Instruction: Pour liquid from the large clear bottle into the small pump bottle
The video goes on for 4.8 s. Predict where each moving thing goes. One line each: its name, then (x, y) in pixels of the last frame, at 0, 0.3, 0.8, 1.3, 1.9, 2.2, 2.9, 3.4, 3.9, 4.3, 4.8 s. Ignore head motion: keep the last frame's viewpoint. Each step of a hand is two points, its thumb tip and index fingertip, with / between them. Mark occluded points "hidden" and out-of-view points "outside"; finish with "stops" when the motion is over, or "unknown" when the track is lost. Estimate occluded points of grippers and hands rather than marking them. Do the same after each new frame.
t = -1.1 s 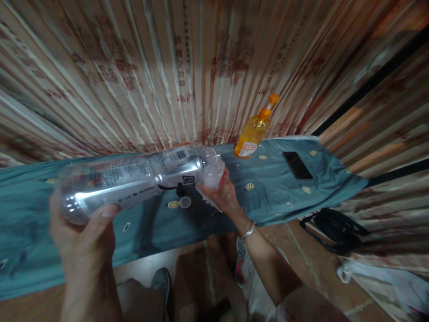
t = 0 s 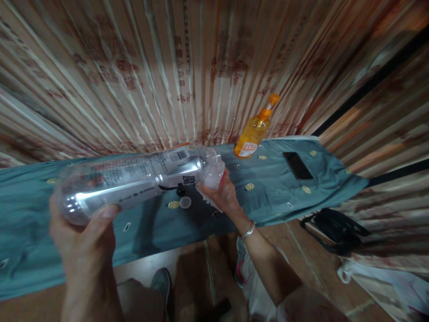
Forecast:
left hand: (123, 204)/(91, 179) (125, 207)/(98, 180) (121, 207)/(94, 179) (122, 206)/(90, 177) (121, 207)/(88, 181) (121, 207)/(86, 179) (124, 206)/(94, 181) (122, 208)/(90, 177) (122, 207)/(88, 181) (123, 208)/(88, 180) (121, 205)/(101, 177)

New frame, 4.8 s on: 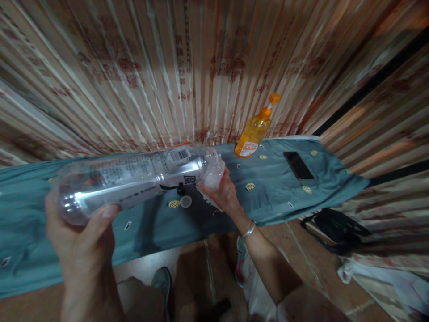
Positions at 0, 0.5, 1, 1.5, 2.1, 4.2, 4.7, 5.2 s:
left hand: (122, 204)/(102, 176) (124, 204)/(96, 177) (122, 205)/(99, 182) (123, 207)/(85, 178) (123, 203)/(94, 182) unknown

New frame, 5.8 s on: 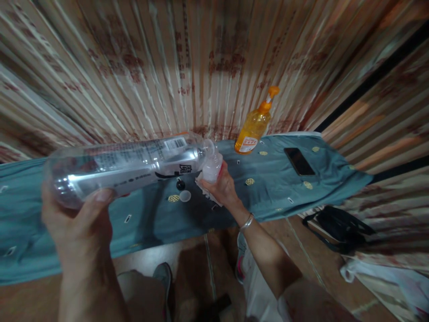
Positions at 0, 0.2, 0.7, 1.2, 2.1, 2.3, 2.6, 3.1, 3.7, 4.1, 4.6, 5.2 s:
left hand: (122, 195)/(86, 163) (121, 194)/(91, 160) (118, 197)/(80, 162) (120, 193)/(85, 162) (115, 192)/(84, 162) (114, 192)/(85, 161) (113, 193)/(82, 162) (114, 191)/(89, 161) (119, 196)/(71, 158) (114, 198)/(56, 156) (115, 198)/(53, 155) (111, 194)/(49, 155)

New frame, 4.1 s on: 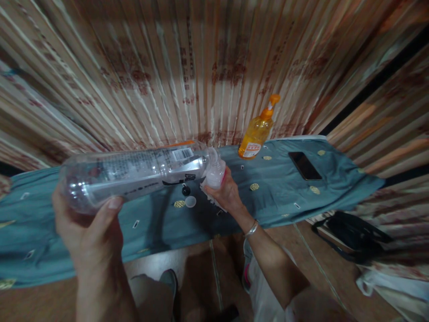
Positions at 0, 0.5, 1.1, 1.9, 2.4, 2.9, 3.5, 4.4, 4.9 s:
large clear plastic bottle: (139, 174) (139, 174) (138, 174) (138, 173) (138, 171) (138, 170) (138, 166) stops
left hand: (127, 205)/(78, 166) (128, 204)/(76, 166) (125, 201)/(72, 166) (126, 197)/(82, 168) (122, 195)/(93, 172) (121, 196)/(91, 165) (123, 189)/(94, 170) (131, 189)/(88, 159) (129, 188)/(87, 152)

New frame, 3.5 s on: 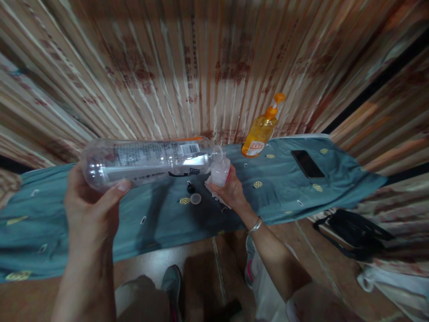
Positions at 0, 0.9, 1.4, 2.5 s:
left hand: (139, 183)/(109, 166) (145, 184)/(105, 155) (143, 183)/(103, 148) (149, 183)/(106, 145)

